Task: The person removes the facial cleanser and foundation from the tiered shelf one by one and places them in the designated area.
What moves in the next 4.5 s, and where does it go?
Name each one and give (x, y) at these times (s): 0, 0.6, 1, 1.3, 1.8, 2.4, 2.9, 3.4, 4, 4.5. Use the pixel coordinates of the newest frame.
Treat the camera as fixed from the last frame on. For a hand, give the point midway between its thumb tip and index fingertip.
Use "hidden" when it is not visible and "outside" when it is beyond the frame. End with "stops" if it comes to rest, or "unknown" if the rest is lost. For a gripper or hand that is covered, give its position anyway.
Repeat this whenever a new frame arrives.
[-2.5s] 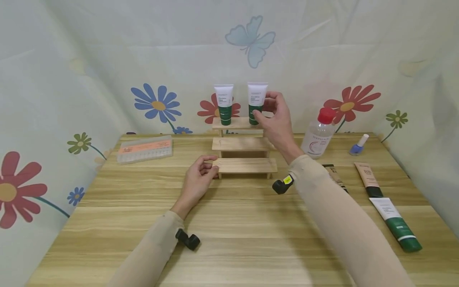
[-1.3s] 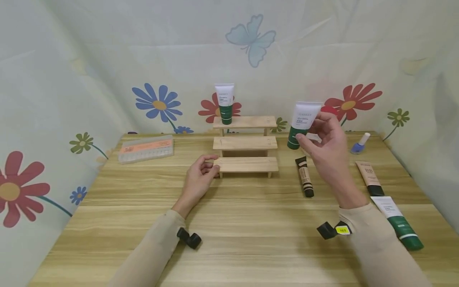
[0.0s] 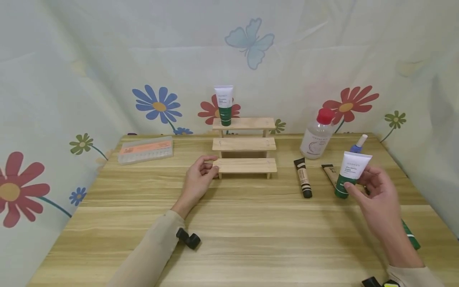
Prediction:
white and green cleanser tube: (350, 175) (361, 207) (359, 217) (354, 220) (357, 220) (361, 221) (358, 218) stops
right hand: (343, 174) (353, 204) (353, 208) (351, 210) (352, 209) (356, 205) (347, 167) (297, 126) (246, 105) (230, 103)

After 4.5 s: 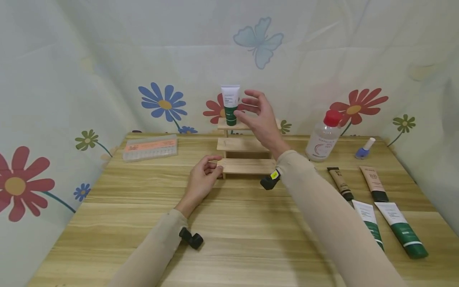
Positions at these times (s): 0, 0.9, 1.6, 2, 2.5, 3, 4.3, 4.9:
white and green cleanser tube: (231, 105) (231, 105) (240, 106) (250, 107) (272, 110) (298, 118) (326, 179) (327, 211)
right hand: (236, 103) (228, 105) (237, 106) (248, 108) (269, 111) (293, 118) (321, 176) (323, 203)

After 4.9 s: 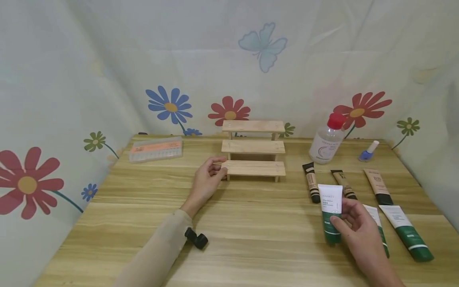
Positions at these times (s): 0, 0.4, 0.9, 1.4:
white and green cleanser tube: (331, 213) (330, 222) (327, 223) (327, 225)
right hand: (327, 205) (323, 212) (320, 213) (325, 213)

